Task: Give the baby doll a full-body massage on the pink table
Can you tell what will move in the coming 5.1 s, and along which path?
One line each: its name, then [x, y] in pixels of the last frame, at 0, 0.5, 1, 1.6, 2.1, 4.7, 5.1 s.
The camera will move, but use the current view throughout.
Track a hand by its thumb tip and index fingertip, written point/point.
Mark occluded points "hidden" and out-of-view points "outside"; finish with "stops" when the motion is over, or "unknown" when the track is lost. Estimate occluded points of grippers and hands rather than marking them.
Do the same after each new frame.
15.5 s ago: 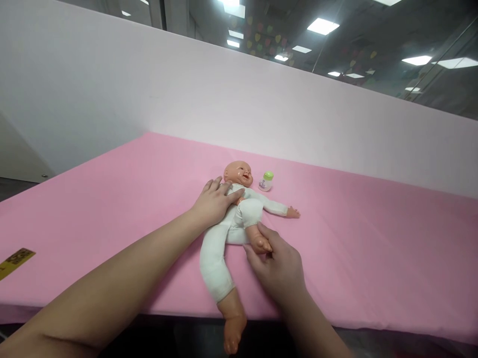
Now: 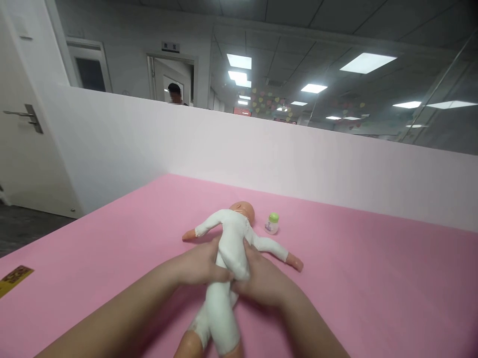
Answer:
baby doll in white suit: [234, 245] [235, 243] [238, 249] [240, 250] [239, 249] [237, 257] [237, 259]
left hand: [230, 282]/[243, 248] [227, 260]/[240, 248] [226, 278]/[240, 258] [241, 288]/[235, 282] [235, 267]/[235, 269] [232, 268]/[239, 255] [233, 254]/[236, 252]

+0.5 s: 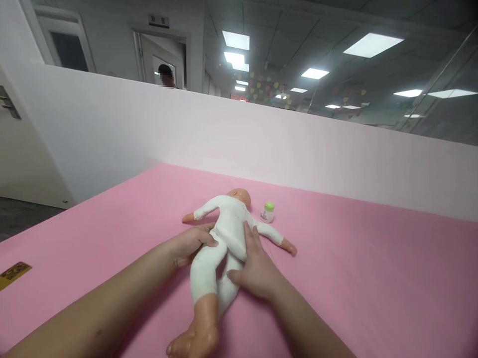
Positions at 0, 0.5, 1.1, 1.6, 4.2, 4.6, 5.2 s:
baby doll in white suit: [230, 231] [233, 236] [235, 237] [234, 236] [233, 243] stops
left hand: [222, 247]/[235, 235] [221, 263]/[235, 244] [235, 272]/[230, 267] [230, 253]/[230, 254] [227, 254]/[234, 242] [228, 241]/[231, 238] [226, 245]/[235, 223]
right hand: [234, 274]/[250, 223] [252, 277]/[247, 229] [236, 274]/[239, 269] [239, 262]/[239, 252] [241, 254]/[236, 233] [240, 258]/[239, 229] [239, 249]/[241, 224]

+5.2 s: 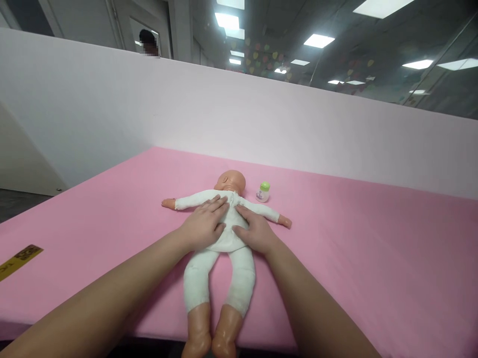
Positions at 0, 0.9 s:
right hand: [235, 227]/[237, 205] [234, 214]/[239, 202]

